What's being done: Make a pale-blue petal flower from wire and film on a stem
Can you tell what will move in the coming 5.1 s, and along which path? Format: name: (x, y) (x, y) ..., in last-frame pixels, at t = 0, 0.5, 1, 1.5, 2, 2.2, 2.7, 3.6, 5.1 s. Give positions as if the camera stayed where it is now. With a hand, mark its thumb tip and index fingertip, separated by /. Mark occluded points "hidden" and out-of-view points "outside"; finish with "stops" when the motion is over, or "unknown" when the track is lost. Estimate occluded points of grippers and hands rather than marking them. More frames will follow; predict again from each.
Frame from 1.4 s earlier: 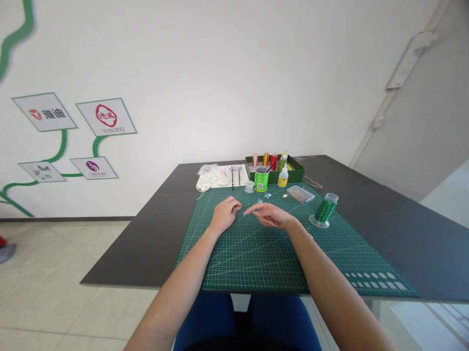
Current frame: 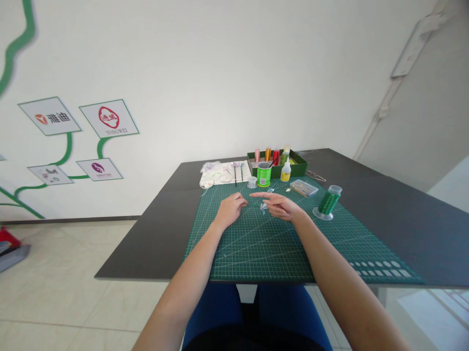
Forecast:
pale-blue petal flower on a thin stem: (263, 206) (265, 210) (267, 213) (269, 213) (271, 213) (271, 212) (271, 206) (252, 185) (253, 184)
left hand: (244, 204)/(248, 206) (245, 204)/(248, 207) (247, 206)/(250, 209) (249, 206)/(251, 208) (252, 208)/(255, 209) (251, 207)/(255, 209) (252, 203)/(254, 205) (241, 195)/(240, 191) (246, 198)/(245, 195)
right hand: (264, 202)/(250, 196) (266, 201)/(252, 194) (266, 202)/(253, 195) (267, 202)/(254, 196) (267, 203)/(255, 197) (268, 203)/(254, 197) (269, 198)/(261, 195) (270, 197)/(263, 192) (245, 206)/(240, 199)

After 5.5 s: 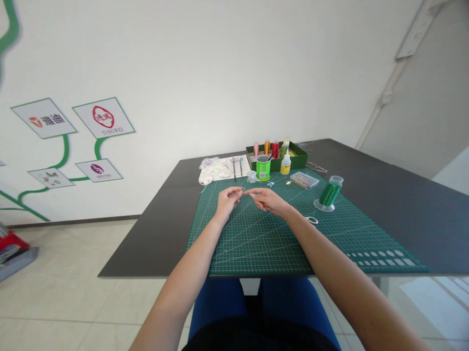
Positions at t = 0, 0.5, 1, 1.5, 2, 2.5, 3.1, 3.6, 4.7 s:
pale-blue petal flower on a thin stem: (252, 178) (251, 179) (253, 180) (258, 189) (261, 194) (266, 204) (269, 207) (273, 208) (276, 200)
left hand: (245, 192)/(244, 189) (242, 192)/(242, 189) (239, 194)/(242, 191) (238, 196)/(244, 195) (241, 198)/(247, 198) (245, 200)/(251, 201) (246, 202)/(252, 204) (250, 202)/(255, 204) (254, 199)/(254, 200)
right hand: (249, 196)/(242, 194) (248, 199)/(242, 197) (247, 202)/(241, 200) (246, 203)/(239, 202) (251, 194)/(245, 194) (256, 189)/(250, 190) (260, 190)/(253, 189) (262, 192)/(255, 191) (262, 199)/(255, 199)

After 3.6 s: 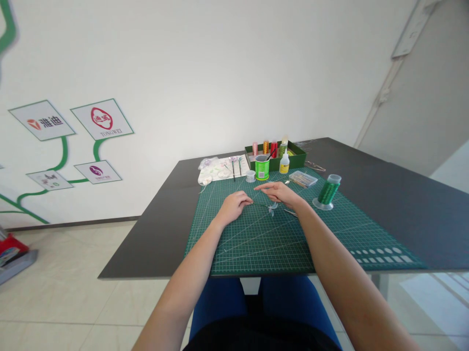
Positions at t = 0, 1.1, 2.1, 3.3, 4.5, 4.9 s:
pale-blue petal flower on a thin stem: (272, 208) (274, 200) (262, 182) (251, 179) stops
left hand: (250, 202)/(254, 204) (253, 199)/(253, 199) (244, 194)/(246, 191) (241, 191)/(241, 187) stops
right hand: (261, 192)/(254, 191) (261, 198)/(254, 199) (256, 202)/(248, 201) (266, 186)/(265, 182) (248, 198)/(241, 198) (247, 202)/(239, 202)

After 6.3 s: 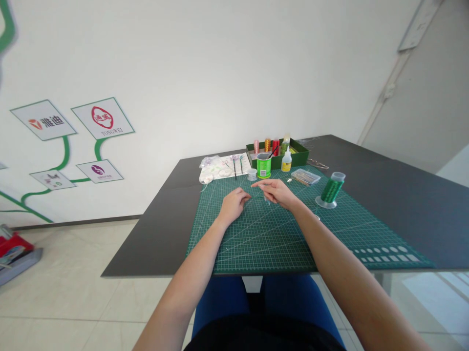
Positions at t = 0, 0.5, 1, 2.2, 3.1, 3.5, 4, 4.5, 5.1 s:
pale-blue petal flower on a thin stem: (267, 200) (269, 199) (272, 203) (279, 203) (276, 194) (271, 188) (262, 180) (253, 176) (259, 178)
left hand: (245, 198)/(251, 199) (246, 198)/(252, 199) (249, 199)/(254, 201) (255, 199)/(258, 201) (253, 195)/(258, 195) (249, 193)/(254, 193) (242, 189)/(246, 187) stops
right hand: (258, 186)/(252, 188) (262, 181)/(255, 183) (263, 180)/(257, 181) (265, 187)/(258, 187) (260, 196)/(255, 197) (259, 197)/(254, 198) (258, 198)/(252, 199) (262, 192)/(259, 194) (251, 198)/(247, 184)

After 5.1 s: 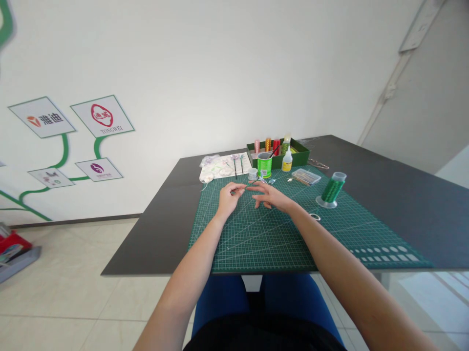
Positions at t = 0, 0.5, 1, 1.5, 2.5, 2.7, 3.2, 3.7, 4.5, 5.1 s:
pale-blue petal flower on a thin stem: (259, 177) (259, 176) (255, 176) (256, 180) (266, 198) (268, 202) (272, 205) (276, 210) (277, 204) (274, 197)
left hand: (244, 190)/(247, 187) (244, 191)/(246, 187) (243, 190)/(244, 188) (240, 193)/(243, 190) (244, 197)/(250, 198) (245, 198)/(252, 199) (248, 200)/(253, 202) (253, 204)/(255, 206) (255, 201)/(258, 200) (251, 197)/(254, 197)
right hand: (252, 197)/(248, 183) (251, 194)/(244, 194) (250, 196)/(243, 195) (248, 202)/(240, 201) (253, 191)/(248, 192) (255, 189)/(250, 190) (259, 189)/(253, 190) (262, 193)/(254, 194) (262, 198)/(255, 199) (261, 200)/(253, 201)

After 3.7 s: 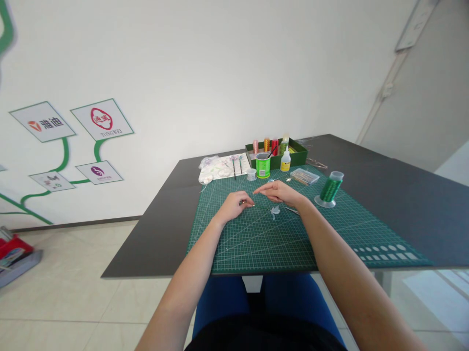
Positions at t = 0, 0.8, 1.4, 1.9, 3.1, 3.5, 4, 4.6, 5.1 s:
pale-blue petal flower on a thin stem: (275, 211) (276, 204) (272, 197) (266, 186) (254, 177) (251, 176) (251, 177) (256, 182) (260, 192)
left hand: (252, 205)/(254, 206) (254, 202)/(256, 200) (250, 198)/(253, 197) (247, 194)/(248, 192) (243, 192)/(243, 189) (240, 191)/(240, 188) (239, 191)/(241, 187) (237, 193)/(242, 191) (238, 196)/(246, 196)
right hand: (260, 193)/(253, 194) (261, 199)/(254, 199) (259, 201)/(252, 202) (258, 199)/(253, 199) (246, 203)/(239, 199) (247, 201)/(241, 201) (248, 201)/(242, 201) (243, 204)/(237, 205) (246, 199)/(241, 201)

